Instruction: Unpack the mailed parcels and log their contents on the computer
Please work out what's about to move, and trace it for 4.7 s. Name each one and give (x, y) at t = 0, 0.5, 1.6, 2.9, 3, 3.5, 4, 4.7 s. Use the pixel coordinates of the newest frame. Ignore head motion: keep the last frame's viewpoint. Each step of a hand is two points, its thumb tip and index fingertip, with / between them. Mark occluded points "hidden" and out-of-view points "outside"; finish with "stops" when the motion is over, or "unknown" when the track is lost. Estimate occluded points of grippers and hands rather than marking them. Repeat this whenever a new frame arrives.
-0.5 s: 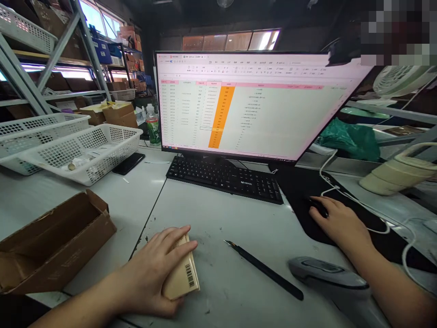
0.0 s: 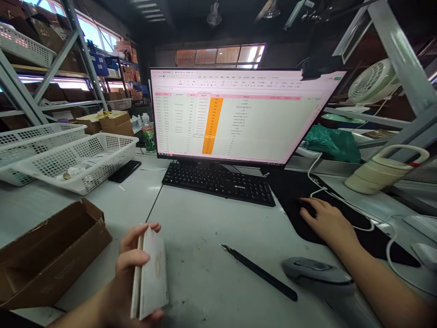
stack of flat Sbeauty packets: (150, 273) (151, 276) (160, 269) (160, 274) (168, 273) stops
left hand: (160, 310)/(147, 260) (166, 297)/(148, 256) (169, 285)/(166, 254) (174, 298)/(174, 248) (175, 312)/(178, 254) outside/(177, 256) (173, 327)/(175, 257) (174, 324)/(175, 254)

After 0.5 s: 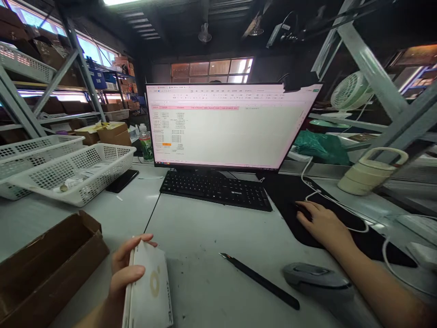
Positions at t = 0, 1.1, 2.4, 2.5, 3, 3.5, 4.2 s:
stack of flat Sbeauty packets: (149, 289) (158, 282) (158, 287) (167, 286) stops
left hand: (165, 311)/(145, 268) (168, 299)/(164, 265) (174, 313)/(172, 259) outside/(176, 265) outside/(175, 267) outside/(173, 267) outside/(173, 265)

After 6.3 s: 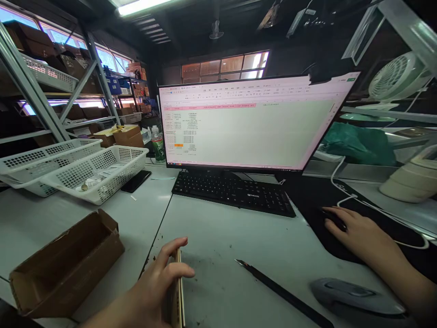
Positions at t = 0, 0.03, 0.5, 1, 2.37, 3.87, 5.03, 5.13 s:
stack of flat Sbeauty packets: (180, 293) (180, 293) (180, 293) (180, 293) (179, 294) (164, 274) stops
left hand: outside/(191, 274) outside/(192, 274) outside/(192, 274) outside/(191, 274) outside/(192, 275) (162, 250)/(162, 229) (187, 327)/(182, 271) unknown

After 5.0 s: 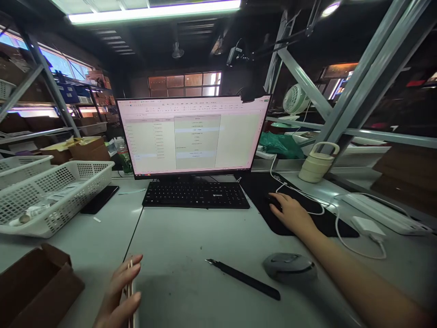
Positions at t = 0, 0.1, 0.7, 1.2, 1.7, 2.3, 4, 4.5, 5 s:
stack of flat Sbeauty packets: (132, 293) (131, 294) (129, 295) (134, 299) (141, 308) (137, 293) hidden (149, 302) (132, 297)

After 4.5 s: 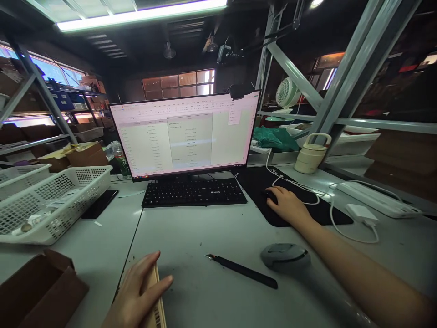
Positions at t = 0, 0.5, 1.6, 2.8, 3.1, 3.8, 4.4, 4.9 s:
stack of flat Sbeauty packets: (152, 299) (134, 294) (141, 281) outside stops
grey handheld barcode scanner: (300, 270) (300, 270) (300, 270) (331, 269) (343, 263) (359, 270) stops
left hand: (170, 319)/(171, 275) (145, 296)/(136, 268) (158, 294)/(153, 262) (158, 206)/(146, 193) (156, 204)/(139, 196) (156, 208)/(151, 194) (167, 212)/(165, 198) (177, 209)/(172, 195)
right hand: (268, 198)/(266, 190) (270, 197)/(268, 190) (271, 197)/(268, 187) (354, 301)/(334, 252) (331, 258)/(330, 221) (193, 204)/(184, 198) (190, 200)/(184, 195) (197, 197)/(189, 188)

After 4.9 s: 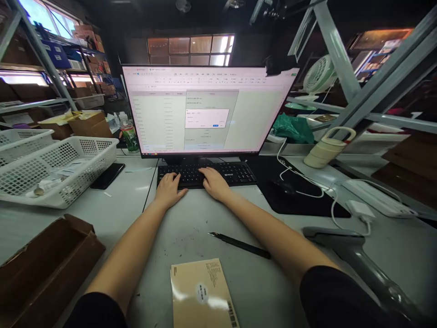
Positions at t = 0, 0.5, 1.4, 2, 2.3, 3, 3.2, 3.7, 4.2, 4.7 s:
right hand: (206, 179)/(198, 170) (220, 173)/(213, 164) (222, 174)/(215, 167) (229, 181)/(221, 174) (225, 182)/(217, 177) (200, 182)/(193, 179) (200, 184)/(192, 178) (201, 182)/(193, 175) (196, 181)/(190, 175) (195, 179)/(191, 167)

